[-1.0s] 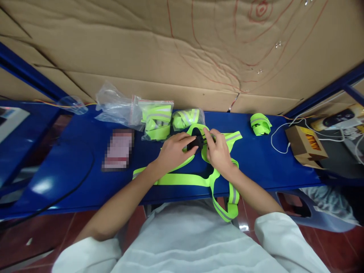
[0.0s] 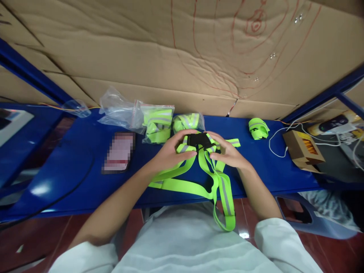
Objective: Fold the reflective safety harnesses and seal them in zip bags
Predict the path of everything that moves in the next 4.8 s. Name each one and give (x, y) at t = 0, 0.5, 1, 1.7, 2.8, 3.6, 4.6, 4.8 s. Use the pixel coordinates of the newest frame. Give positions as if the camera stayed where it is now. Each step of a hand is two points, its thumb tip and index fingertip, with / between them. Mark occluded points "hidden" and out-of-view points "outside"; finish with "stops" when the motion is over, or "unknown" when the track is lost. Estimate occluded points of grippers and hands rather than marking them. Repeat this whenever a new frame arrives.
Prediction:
neon green reflective safety harness: (204, 162) (204, 163) (205, 162) (203, 155) (198, 164) stops
left hand: (199, 153)/(197, 133) (197, 153)/(198, 135) (202, 143)/(201, 137) (211, 138)/(208, 134) (199, 143)/(199, 142) (208, 167)/(207, 161) (205, 173)/(206, 163) (203, 168)/(204, 159)
right hand: (208, 157)/(204, 135) (210, 148)/(207, 135) (200, 148)/(202, 142) (208, 129)/(205, 136) (202, 139)/(194, 145) (201, 145)/(200, 146) (200, 143)/(197, 141) (202, 145)/(196, 144)

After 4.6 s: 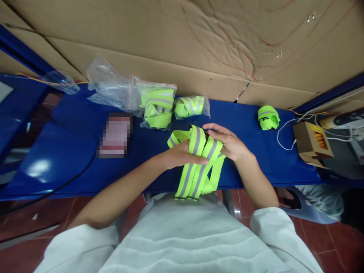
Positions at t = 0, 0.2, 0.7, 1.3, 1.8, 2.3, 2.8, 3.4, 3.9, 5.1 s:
neon green reflective safety harness: (199, 155) (198, 153) (197, 155) (200, 152) (198, 154) (195, 154) (199, 154) (196, 157) (199, 155) (234, 140)
left hand: (208, 163)/(209, 152) (207, 158)/(207, 148) (205, 161)/(203, 156) (214, 162)/(211, 161) (210, 162)/(207, 169) (204, 159)/(205, 165) (206, 166)/(208, 166) (205, 162)/(206, 166) (208, 167)/(211, 161) (205, 141)/(199, 144)
right hand: (205, 131)/(201, 128) (207, 134)/(200, 131) (194, 154)/(190, 131) (201, 135)/(201, 133) (203, 131)/(195, 133) (190, 155)/(189, 136) (202, 139)/(203, 139) (193, 158)/(190, 136) (198, 145)/(199, 134) (259, 133)/(242, 121)

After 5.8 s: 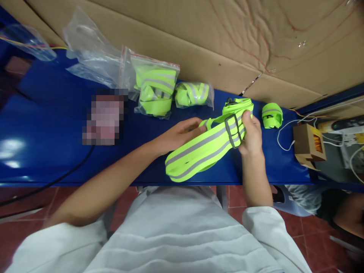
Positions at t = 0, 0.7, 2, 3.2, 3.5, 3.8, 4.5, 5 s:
neon green reflective safety harness: (222, 136) (206, 140) (208, 138) (200, 137) (201, 137) (211, 129) (218, 119) (215, 124)
left hand: (210, 129)/(206, 131) (212, 160)/(213, 159) (207, 154)/(211, 145) (207, 159)/(207, 159) (205, 159)/(209, 156) (213, 146)/(213, 144) (208, 140)/(202, 136) (202, 136)/(194, 134)
right hand: (244, 111)/(233, 116) (214, 121)/(210, 119) (213, 124)/(215, 123) (194, 152)/(199, 121) (192, 146)/(197, 124) (204, 133)/(211, 115) (214, 120)/(220, 111) (214, 122)/(213, 118)

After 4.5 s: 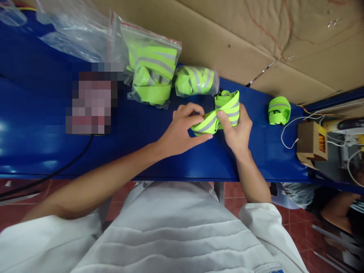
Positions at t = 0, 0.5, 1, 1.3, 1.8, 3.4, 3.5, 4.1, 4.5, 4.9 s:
neon green reflective safety harness: (223, 112) (219, 117) (218, 118) (220, 116) (218, 114) (227, 107) (228, 107) (230, 111) (227, 127) (223, 131)
clear plastic zip bag: (74, 18) (74, 18) (74, 18) (74, 18) (74, 18) hidden hidden (198, 87) (185, 112) (187, 114)
left hand: (210, 135)/(204, 130) (204, 130)/(195, 127) (214, 134)/(205, 124) (214, 127)/(198, 121) (208, 120)/(192, 107) unknown
right hand: (219, 113)/(225, 102) (219, 115)/(217, 110) (231, 106)/(216, 107) (240, 100)/(216, 103) (233, 105)/(214, 105) (228, 107)/(225, 99) (229, 106)/(226, 98) (237, 108)/(221, 105) (230, 142)/(214, 121) (225, 147)/(212, 122)

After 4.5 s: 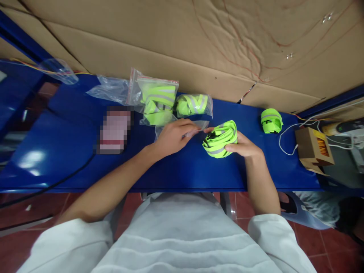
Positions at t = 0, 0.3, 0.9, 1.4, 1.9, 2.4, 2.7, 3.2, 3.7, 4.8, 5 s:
neon green reflective safety harness: (220, 139) (216, 142) (214, 140) (210, 159) (211, 142) (211, 156) (203, 144) (196, 143) (166, 135) (176, 149) (177, 146)
clear plastic zip bag: (183, 130) (184, 131) (180, 144) (180, 141) (175, 138) (178, 145) (176, 139) (176, 140) (171, 137) (177, 145) (177, 141)
left hand: (196, 133)/(200, 131) (201, 132)/(191, 129) (195, 159)/(204, 120) (198, 158)/(208, 128) (198, 152)/(208, 125) (201, 170)/(213, 135) (197, 161)/(210, 130) (198, 157)/(211, 130) (198, 144)/(212, 125) (186, 121)/(184, 128) (182, 116)/(179, 120)
right hand: (223, 150)/(209, 135) (219, 156)/(206, 135) (216, 144)/(205, 138) (217, 169)/(200, 162) (210, 141)/(203, 135) (205, 154)/(200, 151) (206, 143)/(206, 136) (199, 141)/(205, 130) (196, 145)/(189, 147) (202, 135)/(205, 137) (203, 134)/(207, 128)

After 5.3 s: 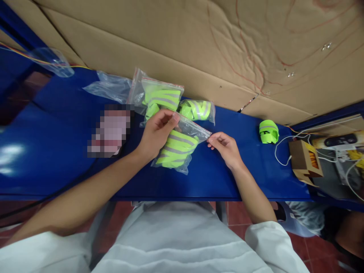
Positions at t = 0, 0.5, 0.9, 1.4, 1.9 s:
neon green reflective safety harness: (177, 149) (180, 152) (179, 151) (180, 152) (182, 154)
clear plastic zip bag: (179, 144) (182, 147) (182, 147) (182, 147) (184, 151)
left hand: (182, 117)/(179, 121) (184, 121)/(179, 124) (183, 119)/(180, 123) (184, 119)/(182, 125) (187, 123)/(186, 128)

